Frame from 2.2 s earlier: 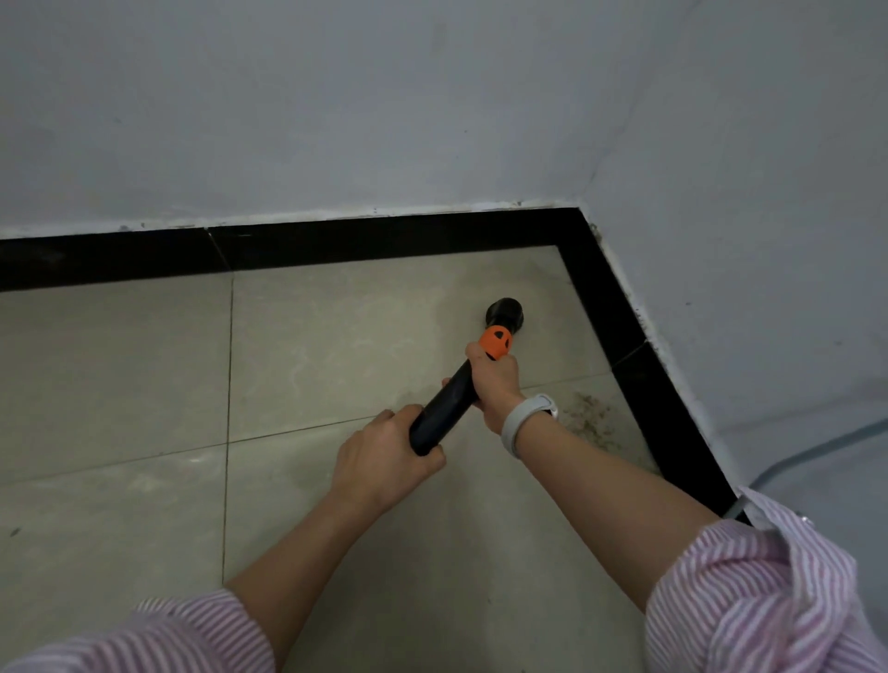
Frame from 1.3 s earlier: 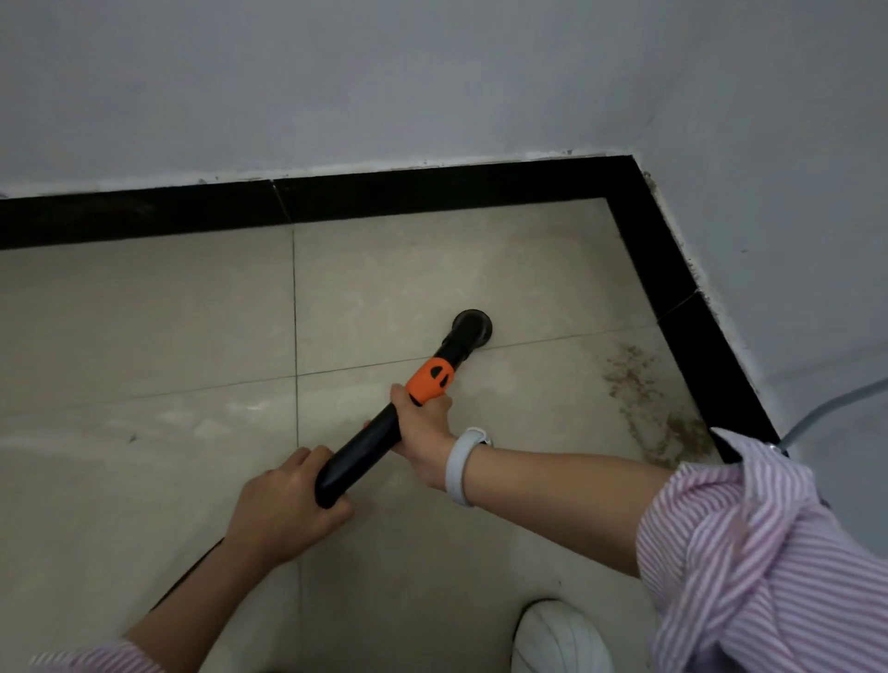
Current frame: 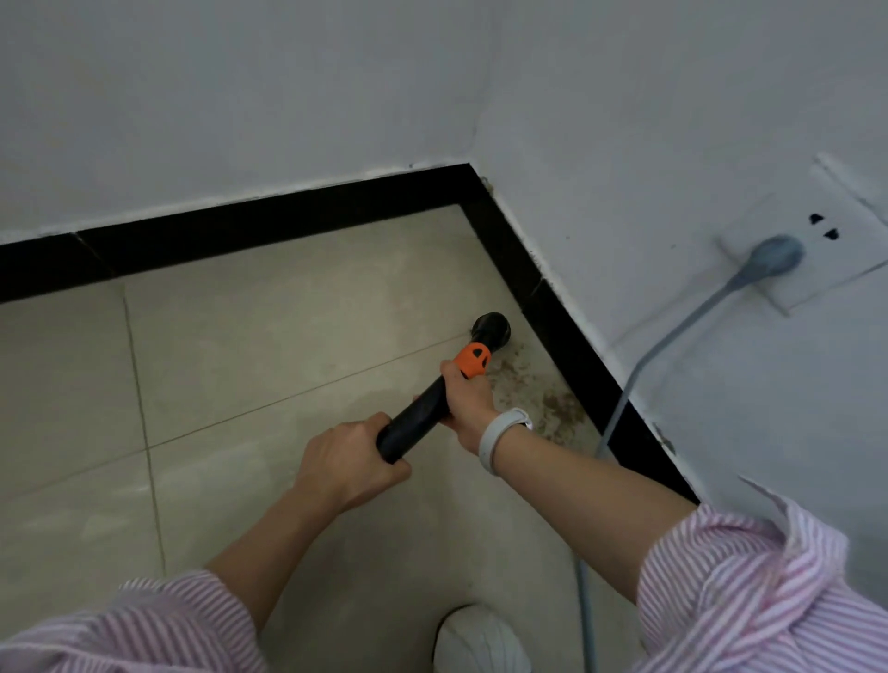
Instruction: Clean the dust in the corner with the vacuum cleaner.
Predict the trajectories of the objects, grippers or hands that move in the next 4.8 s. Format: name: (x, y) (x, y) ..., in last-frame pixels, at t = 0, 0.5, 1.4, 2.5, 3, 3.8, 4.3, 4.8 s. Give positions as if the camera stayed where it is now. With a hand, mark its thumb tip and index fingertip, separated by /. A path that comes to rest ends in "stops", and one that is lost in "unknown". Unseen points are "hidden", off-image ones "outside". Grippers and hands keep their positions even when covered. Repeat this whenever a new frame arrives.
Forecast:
black and orange vacuum wand with hose: (433, 402) (459, 403) (474, 456) (456, 442) (495, 516) (415, 439) (437, 482) (440, 494)
left hand: (401, 455)/(391, 437) (426, 450)/(415, 435) (428, 502)/(419, 484) (432, 498)/(419, 476) (463, 576)/(458, 545) (389, 494)/(374, 476) (407, 541)/(397, 517) (404, 545)/(397, 522)
right hand: (439, 365)/(449, 374) (474, 369)/(475, 380) (495, 411)/(503, 438) (468, 397)/(482, 411) (519, 462)/(539, 484) (428, 396)/(442, 406) (455, 435)/(468, 446) (456, 445)/(471, 455)

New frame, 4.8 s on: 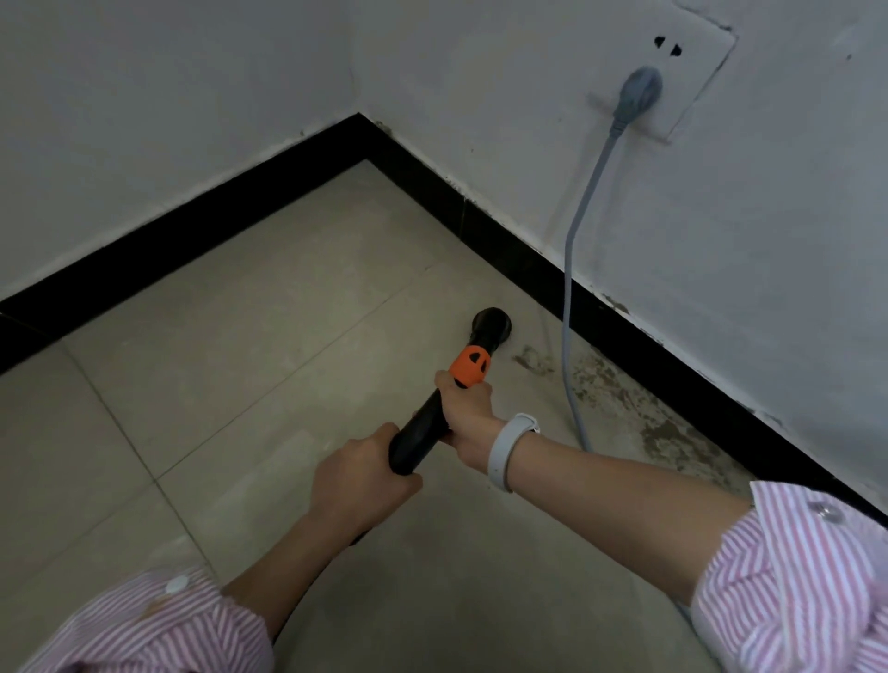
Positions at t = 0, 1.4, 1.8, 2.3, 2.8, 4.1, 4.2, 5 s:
black and orange vacuum wand with hose: (431, 418) (487, 412) (524, 460) (554, 485) outside (538, 502) (515, 495) (539, 498)
left hand: (411, 467)/(398, 451) (468, 457)/(459, 435) (496, 511)/(489, 480) (514, 591)/(490, 535) outside (563, 565)/(531, 553) (537, 558)/(507, 545) (558, 559)/(537, 548)
right hand: (433, 374)/(452, 380) (494, 368)/(513, 381) (530, 415)/(546, 436) (544, 415)/(558, 430) (819, 557)/(812, 561) (519, 445)/(524, 439) (500, 437)/(510, 433) (526, 439)/(532, 441)

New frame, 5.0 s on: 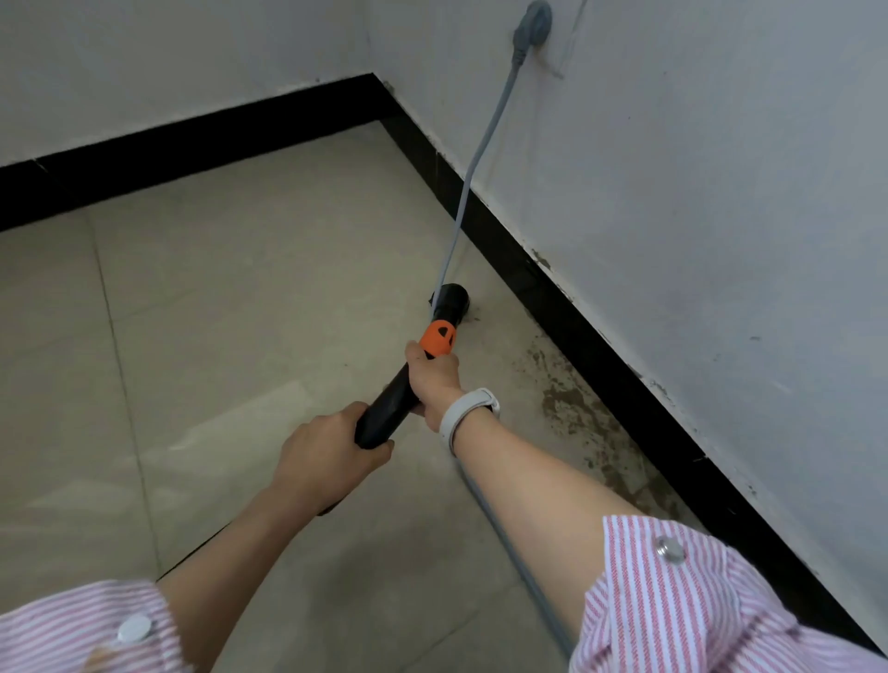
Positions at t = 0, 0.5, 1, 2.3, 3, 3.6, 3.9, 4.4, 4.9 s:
black and orange vacuum wand with hose: (400, 395) (397, 385) (418, 403) (459, 405) (479, 456) (502, 511) (510, 527) (428, 449) (435, 469)
left hand: (386, 437)/(373, 426) (386, 426)/(374, 415) (410, 447)/(397, 435) (458, 448)/(437, 428) (464, 506)/(449, 478) (477, 557)/(467, 518) (482, 573)/(472, 530) (404, 494)/(388, 458) (403, 515)/(399, 482)
right hand: (407, 346)/(426, 361) (405, 339)/(426, 357) (430, 357)/(453, 370) (463, 364)/(489, 368) (491, 408)/(507, 420) (527, 462)/(529, 480) (543, 484)/(541, 507) (437, 403)/(457, 415) (449, 425)/(461, 435)

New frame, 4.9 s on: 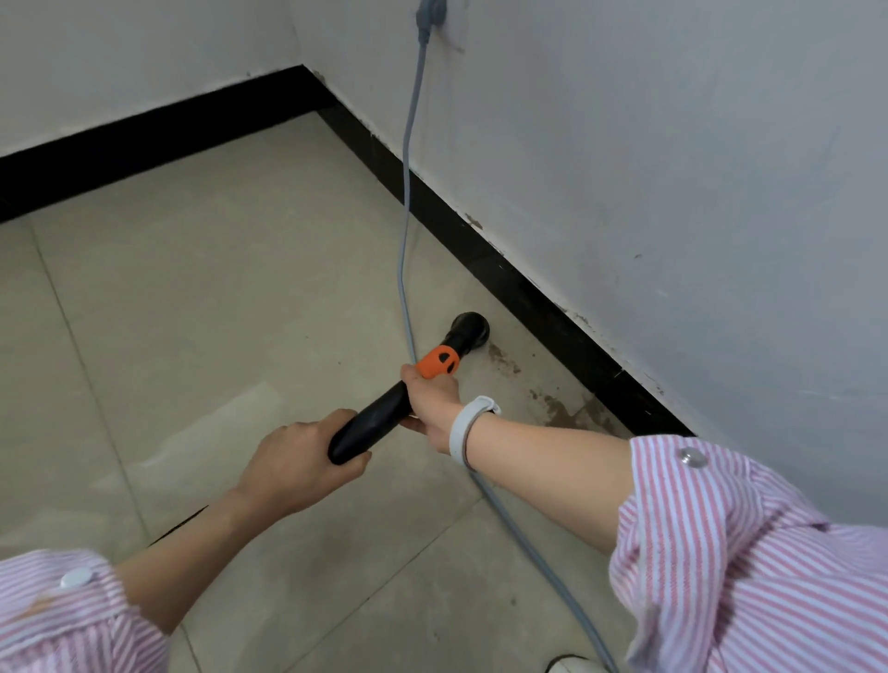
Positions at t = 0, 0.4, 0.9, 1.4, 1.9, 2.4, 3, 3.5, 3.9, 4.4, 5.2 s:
black and orange vacuum wand with hose: (393, 407) (425, 446) (431, 408) (450, 414) (495, 481) (533, 525) (479, 506) (447, 498) (472, 520) (477, 514) (530, 533)
left hand: (366, 443)/(360, 418) (392, 479)/(390, 450) (414, 447)/(401, 414) (436, 452)/(418, 419) (463, 527)/(457, 469) (487, 571)/(494, 505) (441, 544)/(443, 511) (406, 544)/(409, 516) (422, 560)/(425, 529) (453, 546)/(433, 517) (528, 586)/(490, 576)
right hand: (402, 369)/(416, 380) (440, 410)/(443, 424) (442, 368)/(455, 383) (456, 373)/(473, 388) (506, 445)/(510, 460) (548, 491)/(549, 508) (497, 464)/(509, 486) (465, 463)/(474, 481) (479, 489)/(482, 501) (522, 516)/(537, 493) (537, 485)/(545, 481)

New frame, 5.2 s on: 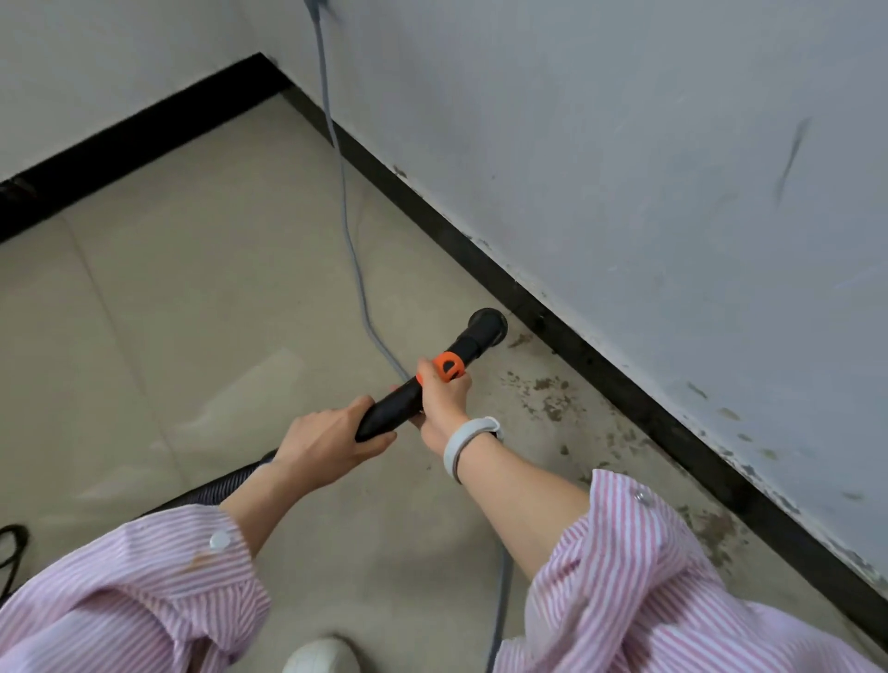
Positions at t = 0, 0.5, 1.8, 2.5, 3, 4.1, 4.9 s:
black and orange vacuum wand with hose: (408, 398) (387, 391) (401, 365) (443, 417) (478, 458) (480, 480) (419, 462)
left hand: (393, 426)/(365, 420) (380, 418)/(352, 417) (404, 378)/(386, 394) (441, 433)/(422, 447) (481, 481)/(453, 486) (474, 508)/(440, 504) (412, 487)/(384, 492)
right hand: (417, 366)/(437, 370) (392, 359)/(411, 359) (417, 324)/(443, 326) (465, 379)/(487, 384) (506, 418)/(531, 425) (510, 438)/(539, 446) (439, 420)/(467, 426)

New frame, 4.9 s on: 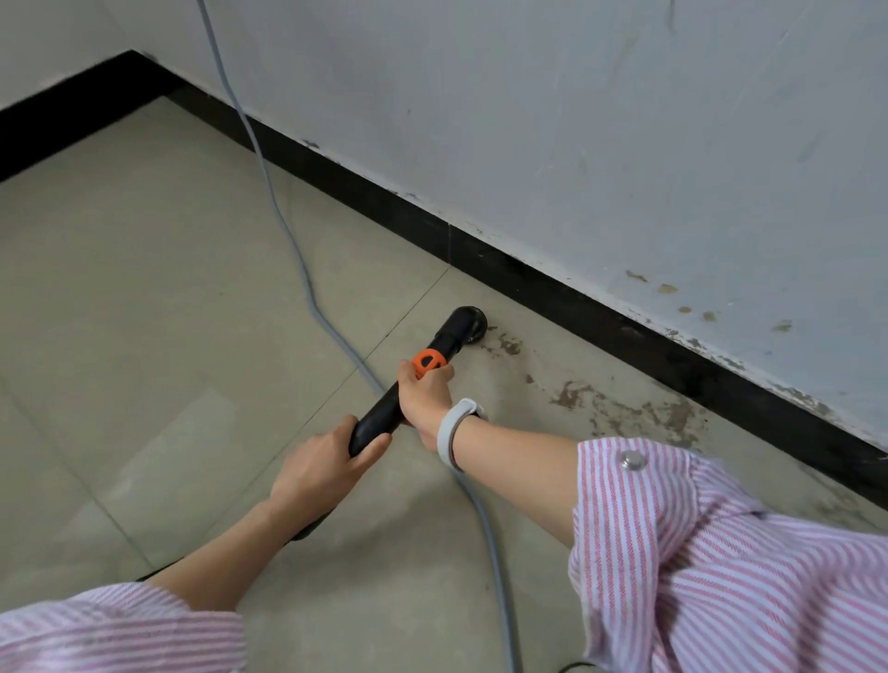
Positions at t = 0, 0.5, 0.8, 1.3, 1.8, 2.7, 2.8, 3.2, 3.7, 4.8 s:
black and orange vacuum wand with hose: (387, 411) (458, 434) (471, 449) (338, 428) (348, 448) (290, 455) (279, 455) (335, 464) (411, 453) (351, 461)
left hand: (384, 433)/(354, 449) (451, 458)/(416, 459) (461, 476)/(428, 469) (337, 459)/(298, 469) (342, 476)/(303, 478) (282, 506)/(231, 512) (274, 504)/(223, 510) (324, 514)/(275, 514) (388, 492)/(341, 493) (346, 486)/(312, 473)
right hand: (399, 362)/(429, 370) (480, 391)/(508, 399) (490, 407)/(513, 421) (342, 380)/(369, 387) (352, 402)/(382, 407) (300, 410)/(327, 413) (289, 409)/(315, 413) (347, 416)/(369, 423) (430, 413)/(453, 416) (359, 424)/(371, 426)

